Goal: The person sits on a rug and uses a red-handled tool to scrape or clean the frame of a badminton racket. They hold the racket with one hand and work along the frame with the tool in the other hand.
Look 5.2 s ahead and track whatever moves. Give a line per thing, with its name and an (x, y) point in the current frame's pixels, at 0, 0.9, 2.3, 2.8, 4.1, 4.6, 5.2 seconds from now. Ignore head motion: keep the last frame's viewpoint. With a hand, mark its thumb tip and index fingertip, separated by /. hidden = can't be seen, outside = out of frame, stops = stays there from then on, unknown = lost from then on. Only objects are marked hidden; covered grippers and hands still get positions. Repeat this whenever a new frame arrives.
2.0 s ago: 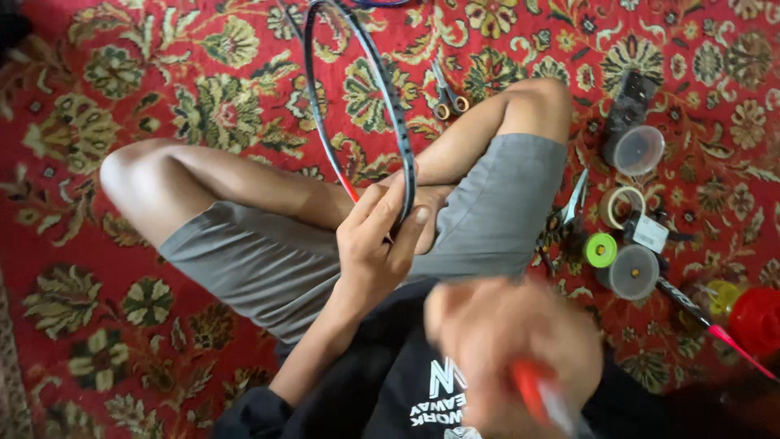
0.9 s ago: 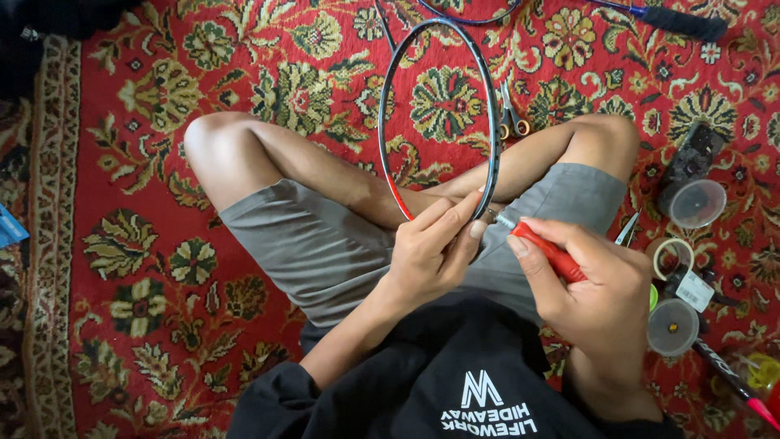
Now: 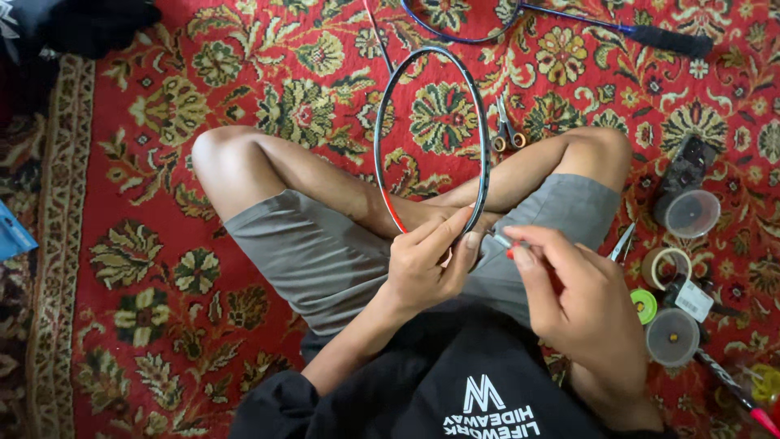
black and red unstrung badminton racket: (431, 140) (431, 140) (437, 127) (442, 130) (445, 131) (452, 129) (452, 119)
red-handled tool with metal tip: (514, 251) (498, 259) (532, 250) (524, 259) (504, 249) (518, 254) (538, 252)
left hand: (472, 234)/(471, 208) (468, 231)/(473, 208) (462, 208)/(471, 200) (480, 219)/(484, 201) (481, 216)/(486, 206) (493, 220)/(498, 201) (497, 206)/(489, 188)
right hand: (517, 254)/(511, 231) (491, 260)/(492, 239) (508, 238)/(518, 228) (500, 244)/(518, 231) (504, 251)/(500, 230) (506, 243)/(507, 228) (523, 243)/(532, 233)

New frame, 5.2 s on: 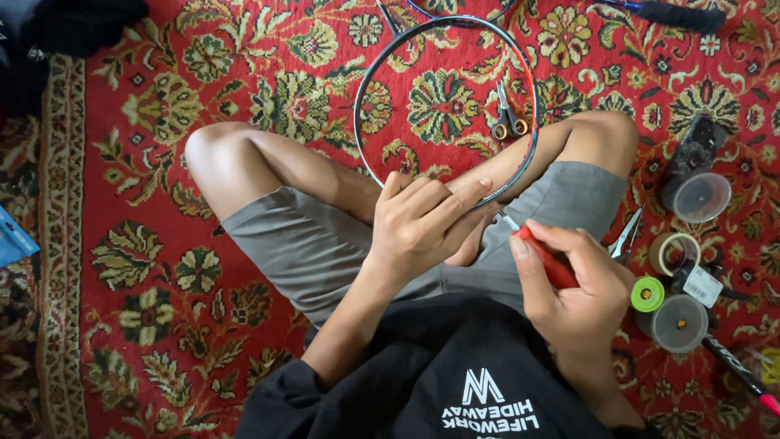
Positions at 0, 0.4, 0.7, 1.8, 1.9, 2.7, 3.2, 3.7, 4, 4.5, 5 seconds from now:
black and red unstrung badminton racket: (446, 112) (450, 112) (458, 114) (456, 107) (458, 107) (459, 106) (466, 96) (474, 98) (479, 97) (478, 92) (481, 90)
red-handled tool with metal tip: (537, 249) (530, 251) (530, 253) (534, 254) (528, 255) (529, 238) (550, 239) (541, 245) (538, 241) (553, 243) (542, 238)
left hand: (495, 201)/(485, 184) (494, 204)/(492, 187) (500, 212)/(501, 197) (493, 207)/(495, 187) (490, 207)/(498, 189) (491, 203)/(496, 175) (503, 189)/(493, 168) (507, 198)/(509, 182) (511, 200)/(515, 180) stops
right hand: (522, 240)/(532, 229) (512, 241)/(528, 226) (510, 243)/(529, 238) (514, 245)/(523, 228) (515, 247)/(516, 226) (513, 227)/(524, 206) (533, 228)/(542, 218) (515, 230)/(543, 221) (521, 225)/(535, 229) (536, 233)/(545, 216) (523, 227)/(534, 211)

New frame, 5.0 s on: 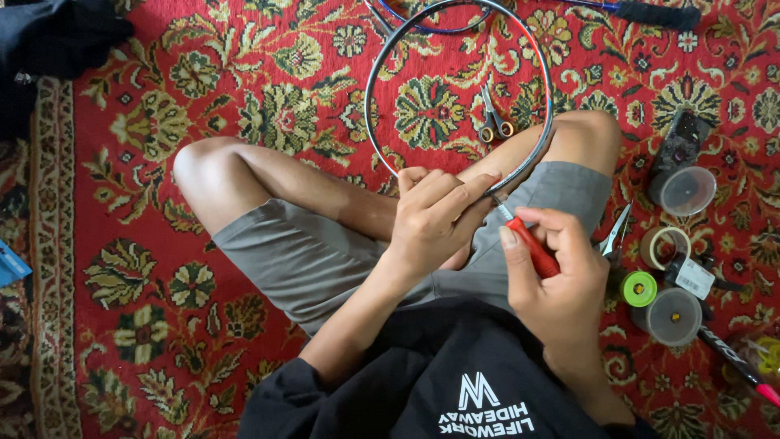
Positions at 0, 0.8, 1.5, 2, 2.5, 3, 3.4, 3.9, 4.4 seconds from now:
black and red unstrung badminton racket: (458, 96) (462, 97) (464, 93) (472, 93) (476, 90) (437, 116) (400, 137) (407, 151) (393, 140)
red-handled tool with metal tip: (526, 239) (519, 233) (528, 232) (526, 235) (519, 222) (691, 390) (639, 363) (579, 331) (528, 305)
left hand: (494, 198)/(496, 180) (490, 196)/(497, 182) (494, 186)/(492, 166) (497, 187)/(501, 175) (504, 194)/(510, 177) (449, 182)/(455, 173) (418, 189)/(412, 174) (428, 211)/(382, 179) (419, 217)/(416, 196)
right hand: (507, 229)/(517, 212) (503, 217)/(511, 208) (512, 217)/(525, 213) (515, 219)/(525, 210) (516, 217)/(513, 215) (644, 384)/(629, 400) (566, 402)/(591, 400) (565, 387)/(589, 414) (512, 323)/(519, 266)

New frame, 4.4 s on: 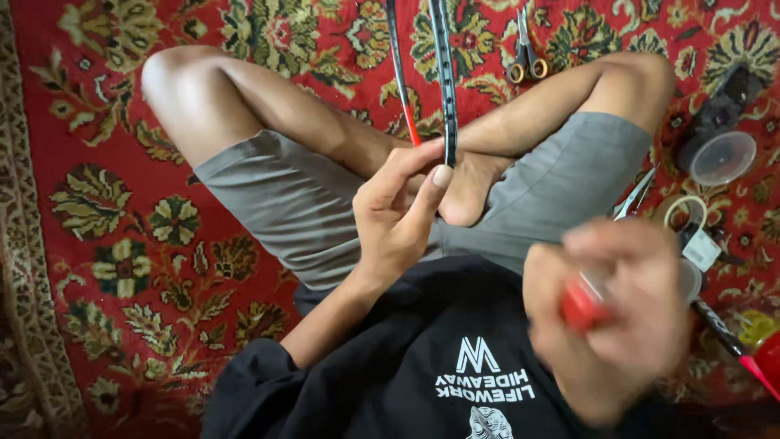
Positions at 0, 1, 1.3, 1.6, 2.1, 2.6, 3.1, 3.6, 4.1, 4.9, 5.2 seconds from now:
black and red unstrung badminton racket: (423, 67) (414, 68) (417, 60) (426, 63) (435, 59) (451, 77) (414, 85) (415, 87) (422, 88) (428, 98) (427, 98)
red-handled tool with metal tip: (585, 301) (505, 217) (504, 214) (507, 217) (512, 222) (511, 210) (517, 230) (495, 230) (489, 225) (522, 238) (509, 236)
left hand: (444, 172)/(442, 145) (446, 185)/(442, 155) (450, 186)/(446, 156) (455, 187)/(455, 157) (463, 189)/(468, 160) (479, 191)/(489, 167) (440, 208)/(443, 181) (442, 209)/(446, 185) (445, 207)/(454, 181) (438, 214)/(447, 185) (439, 216)/(447, 186)
right hand: (559, 318)/(580, 253) (478, 204)/(495, 194) (477, 203)/(495, 191) (488, 205)/(499, 197) (495, 209)/(499, 198) (504, 209)/(503, 188) (492, 223)/(505, 211) (474, 223)/(486, 208) (471, 221)/(489, 217) (499, 233)/(508, 214) (489, 225)/(495, 216)

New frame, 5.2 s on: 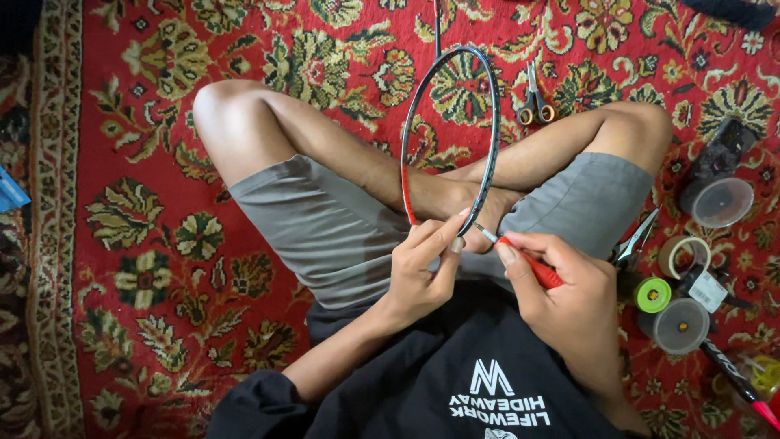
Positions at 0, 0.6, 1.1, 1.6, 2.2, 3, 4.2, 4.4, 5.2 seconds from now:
black and red unstrung badminton racket: (450, 134) (450, 134) (448, 139) (461, 148) (464, 148) (457, 145) (468, 161) (468, 165) (467, 155)
red-handled tool with metal tip: (524, 259) (485, 235) (507, 249) (531, 263) (524, 260) hidden (526, 261) (505, 256) (506, 247)
left hand: (457, 240)/(465, 213) (457, 239)/(467, 211) (461, 241)/(465, 219) (455, 242)/(466, 215) (461, 245)/(469, 219) (464, 243)/(474, 216) (460, 243)/(474, 220) (467, 244)/(480, 225) (473, 237)/(484, 220)
right hand: (506, 248)/(510, 240) (485, 246)/(479, 231) (488, 245)/(475, 237) (507, 259)/(524, 247) (501, 247)/(507, 240) (501, 243)/(494, 245) (506, 254)/(515, 244) (503, 263)/(502, 247) (510, 248)/(506, 242)

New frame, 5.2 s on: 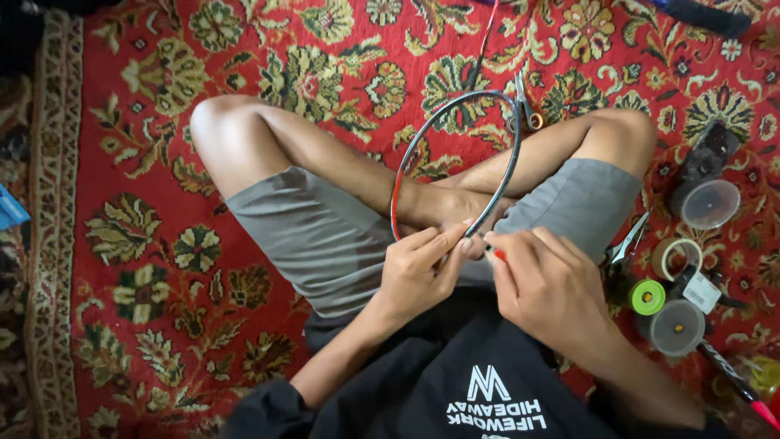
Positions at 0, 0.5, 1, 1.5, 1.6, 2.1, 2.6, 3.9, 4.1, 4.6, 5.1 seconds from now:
black and red unstrung badminton racket: (457, 165) (459, 161) (461, 163) (459, 164) (459, 165) (458, 163) (467, 171) (471, 172) (471, 159) (471, 147) (469, 150)
red-handled tool with metal tip: (497, 252) (535, 253) (529, 254) (497, 245) (494, 246) (514, 254) (537, 262) (521, 256) (522, 237) (516, 230) (508, 229)
left hand: (466, 244)/(475, 227) (462, 239)/(475, 217) (466, 240)/(478, 218) (464, 241)/(475, 218) (464, 240)/(475, 217) (457, 242)/(470, 219) (474, 233)/(470, 216) (479, 245)/(485, 230) (460, 217)/(465, 200) (471, 196)/(475, 183) (471, 204)/(471, 193)
right hand: (501, 254)/(497, 248) (511, 246)/(514, 234) (506, 250)/(508, 236) (497, 251)/(496, 249) (499, 252)/(496, 248) (504, 247)/(492, 245) (511, 253)/(519, 243) (507, 254)/(505, 251) (521, 236)/(511, 214) (496, 222)/(508, 208) (496, 222)/(500, 212)

